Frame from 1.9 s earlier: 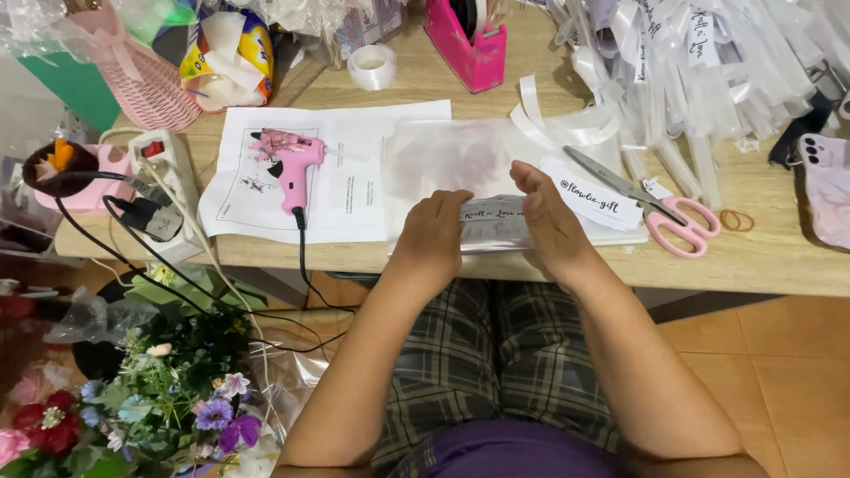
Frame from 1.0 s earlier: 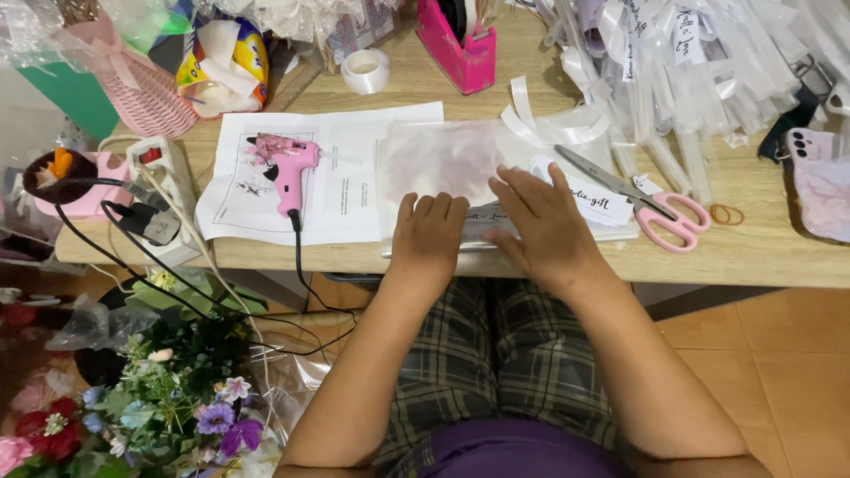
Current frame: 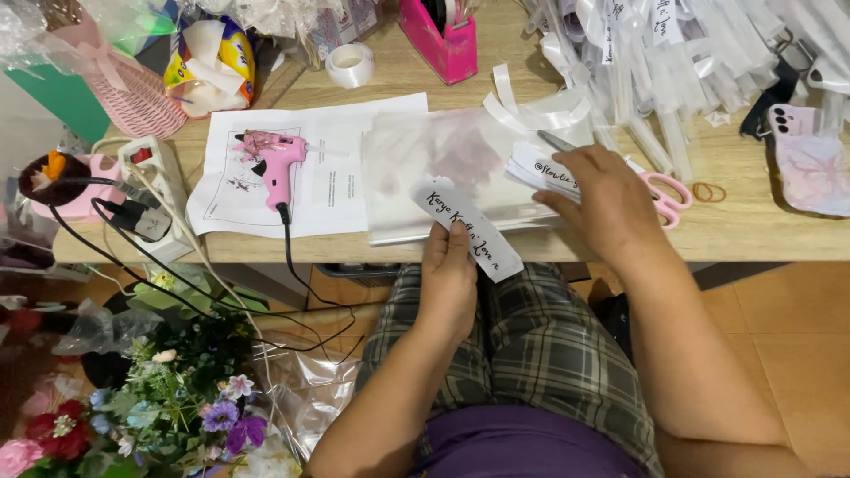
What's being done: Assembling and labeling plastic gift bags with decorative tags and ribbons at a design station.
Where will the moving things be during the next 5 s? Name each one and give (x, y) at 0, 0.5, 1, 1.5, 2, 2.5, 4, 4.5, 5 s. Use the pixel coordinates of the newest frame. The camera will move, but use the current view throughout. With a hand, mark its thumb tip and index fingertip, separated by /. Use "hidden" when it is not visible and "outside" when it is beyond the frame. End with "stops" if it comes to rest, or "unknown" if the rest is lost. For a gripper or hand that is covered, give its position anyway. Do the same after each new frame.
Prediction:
stack of white 'Kaya Kraft n' Love' tags: (465, 228) (469, 228) (460, 237) (482, 228) (486, 232) (485, 177) (520, 208) (532, 258) (540, 287)
stack of white '@flowlie.gift' tags: (549, 170) (544, 170) (556, 159) (538, 177) (497, 203) hidden hidden hidden hidden
brown rubber band: (708, 193) (708, 193) (708, 193) (708, 193) (708, 193) (708, 193) (708, 193) (708, 192) (636, 274)
left hand: (456, 225)/(457, 206) (461, 221)/(481, 198) (456, 225)/(488, 190) (471, 221)/(488, 191) (478, 224)/(481, 199) (473, 194)/(397, 151) (510, 228)/(505, 199) (523, 273)/(523, 270) (533, 301)/(554, 292)
right hand: (547, 197)/(558, 157) (560, 199)/(558, 183) (574, 164)/(571, 156) (555, 194)/(546, 179) (507, 227)/(498, 209) (517, 180)/(504, 162) (529, 204)/(534, 196) (718, 198)/(716, 195) (660, 278)/(659, 277)

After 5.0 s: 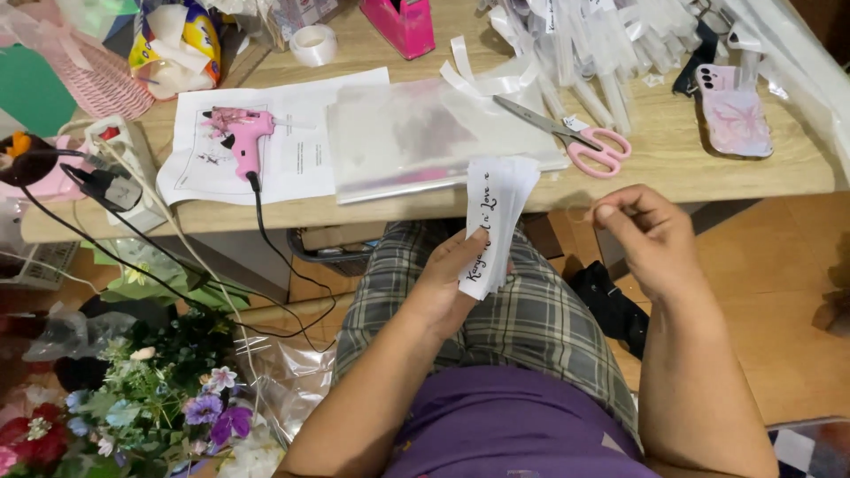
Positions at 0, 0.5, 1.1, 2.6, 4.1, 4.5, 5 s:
stack of white 'Kaya Kraft n' Love' tags: (491, 223) (517, 284) (481, 290) (474, 295) (545, 293) (555, 271) (667, 138)
brown rubber band: (580, 211) hidden hidden (526, 282) (536, 289) (564, 267) (670, 139)
left hand: (485, 234)/(506, 228) (507, 292)/(519, 282) (477, 290)/(491, 289) (470, 309)/(479, 290) (515, 322)/(524, 326) (505, 298)/(517, 274) (430, 230)/(426, 206)
right hand: (600, 211)/(598, 209) (555, 265)/(552, 243) (554, 285)/(557, 220) (597, 277)/(595, 229) (546, 276)/(528, 279) (603, 246)/(600, 210) (687, 150)/(719, 147)

